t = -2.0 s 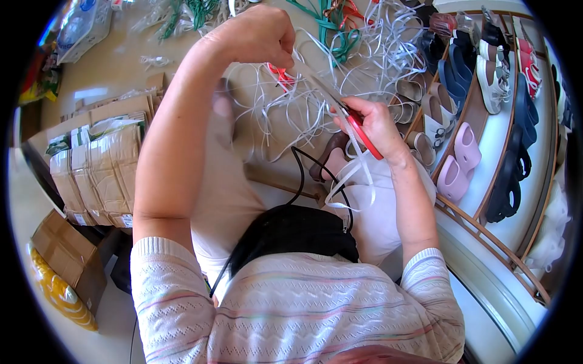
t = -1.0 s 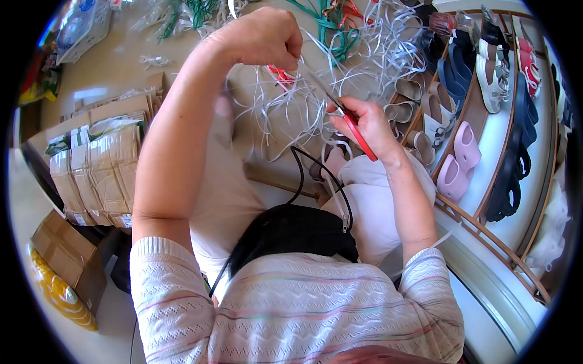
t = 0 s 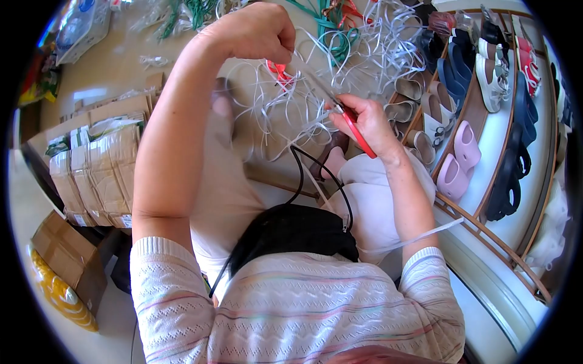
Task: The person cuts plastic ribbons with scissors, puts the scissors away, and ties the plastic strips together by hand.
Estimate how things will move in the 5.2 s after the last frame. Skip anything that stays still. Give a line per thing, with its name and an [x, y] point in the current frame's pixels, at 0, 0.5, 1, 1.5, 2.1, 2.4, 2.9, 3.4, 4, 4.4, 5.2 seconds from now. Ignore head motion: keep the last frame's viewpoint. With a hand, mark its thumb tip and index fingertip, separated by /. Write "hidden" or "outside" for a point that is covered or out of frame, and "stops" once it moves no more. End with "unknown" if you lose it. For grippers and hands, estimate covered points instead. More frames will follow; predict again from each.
left hand: [284, 58]/[281, 50] [292, 62]/[287, 55] [290, 63]/[284, 57] [290, 67]/[287, 61] [288, 68]/[287, 62] [294, 71]/[290, 63] [285, 73]/[282, 66] [285, 67]/[280, 62] [290, 75]/[287, 70] [274, 62]/[270, 60] [280, 69]/[276, 64]

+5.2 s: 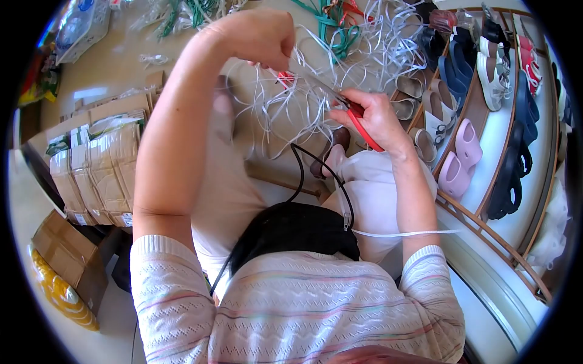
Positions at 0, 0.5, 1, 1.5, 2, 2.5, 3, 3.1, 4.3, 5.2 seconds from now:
left hand: [281, 65]/[277, 60] [288, 68]/[283, 66] [276, 58]/[265, 56] [283, 71]/[276, 66] [283, 67]/[274, 66] [282, 58]/[273, 60] [295, 66]/[289, 64] [296, 70]/[289, 67] [282, 64]/[278, 64] [280, 67]/[272, 67]

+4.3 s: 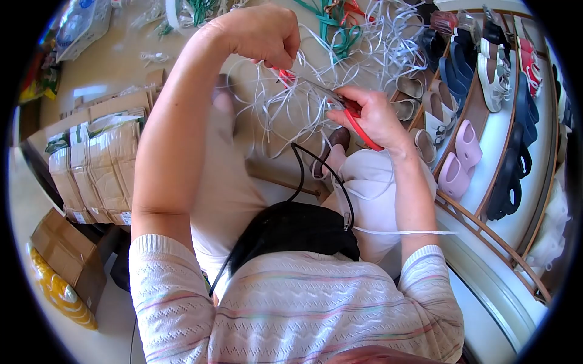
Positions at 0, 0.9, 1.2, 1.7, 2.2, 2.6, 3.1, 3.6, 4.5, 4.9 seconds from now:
white plastic strip: [310, 83] [309, 83] [313, 79] [314, 80] [309, 78] [309, 68] [310, 67] [311, 69] [312, 73] [313, 73]
left hand: [285, 62]/[281, 62] [283, 65]/[275, 65] [292, 64]/[282, 62] [292, 67]/[285, 66] [288, 64]/[279, 64] [280, 51]/[274, 54] [284, 49]/[275, 51] [281, 50]/[281, 48] [291, 53]/[292, 48] [291, 53]/[292, 50]
right hand: [334, 116]/[337, 97] [328, 117]/[336, 101] [333, 115]/[339, 100] [327, 116]/[339, 98] [326, 114]/[336, 96] [338, 113]/[344, 95] [339, 114]/[344, 95] [339, 114]/[342, 98] [332, 117]/[330, 107] [334, 116]/[333, 106]

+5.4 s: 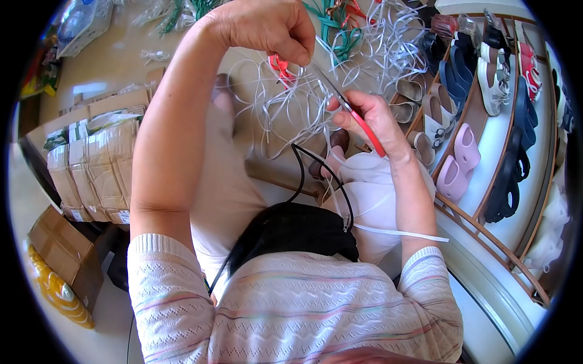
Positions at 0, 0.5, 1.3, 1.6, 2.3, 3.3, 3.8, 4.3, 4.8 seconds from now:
red-handled scissors: [351, 110] [348, 111] [346, 108] [348, 108] [347, 110] [346, 108] [350, 103] [350, 102] [353, 97]
white plastic strip: [318, 77] [311, 76] [312, 76] [309, 72] [308, 72] [313, 68] [320, 65] [327, 67] [337, 66]
left hand: [307, 63]/[304, 61] [291, 57]/[290, 52] [292, 55]/[292, 49] [283, 49]/[282, 44] [285, 41]/[281, 38] [302, 37]/[293, 41] [308, 36]/[297, 41] [314, 41]/[302, 46] [327, 45]/[317, 52]
right hand: [330, 121]/[331, 110] [330, 122]/[330, 110] [325, 119]/[329, 105] [329, 119]/[332, 109] [326, 118]/[330, 114] [324, 111]/[323, 106] [327, 107]/[327, 104] [326, 105]/[325, 99] [329, 97]/[328, 91]

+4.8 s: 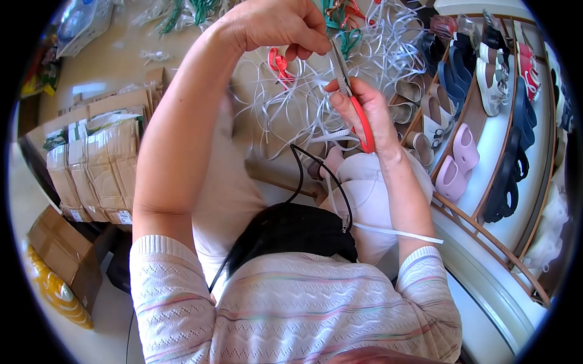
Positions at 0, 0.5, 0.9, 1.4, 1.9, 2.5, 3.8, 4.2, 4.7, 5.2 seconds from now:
red-handled scissors: [353, 97] [358, 94] [361, 94] [362, 98] [419, 174] [500, 193] [512, 176] stops
white plastic strip: [336, 66] [346, 71] [349, 71] [345, 79] [389, 124] [371, 183] [370, 149] [446, 267] [429, 338] [418, 318]
left hand: [326, 46]/[316, 52] [341, 54]/[331, 58] [348, 57]/[338, 60] [340, 68]/[330, 70] [346, 102]/[351, 103] [379, 148]/[377, 148] [328, 120]/[342, 108] [328, 254]/[340, 241] [415, 359]/[448, 341] [402, 344]/[410, 331]
right hand: [329, 98]/[327, 92] [333, 92]/[334, 88] [337, 89]/[338, 93] [340, 88]/[333, 84] [399, 175]/[387, 146] [493, 186]/[488, 168] [376, 177]/[367, 181] [500, 279]/[496, 272] [465, 319]/[455, 316] [449, 312]/[457, 280]

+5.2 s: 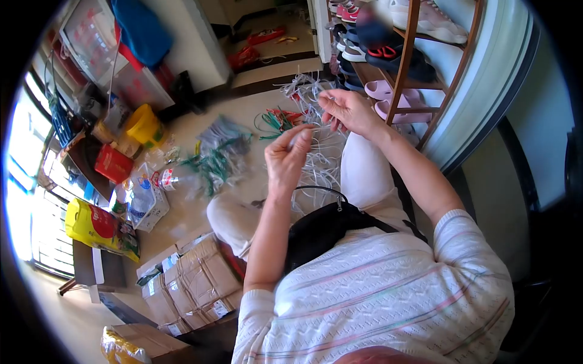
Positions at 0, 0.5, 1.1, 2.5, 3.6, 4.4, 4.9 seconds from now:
white plastic strip: [317, 125] [308, 121] [307, 122] [362, 138] [309, 108] [338, 113] [288, 111]
left hand: [310, 132]/[313, 128] [294, 125]/[295, 121] [291, 124]/[301, 121] [358, 151]/[365, 157] [301, 102]/[310, 100] [328, 135]/[323, 148] [257, 94]/[254, 110]
right hand: [320, 102]/[321, 101] [319, 128]/[318, 128] [312, 126]/[303, 137] [384, 76]/[383, 94] [309, 120]/[302, 117] [354, 79]/[349, 85] [324, 111]/[317, 113]

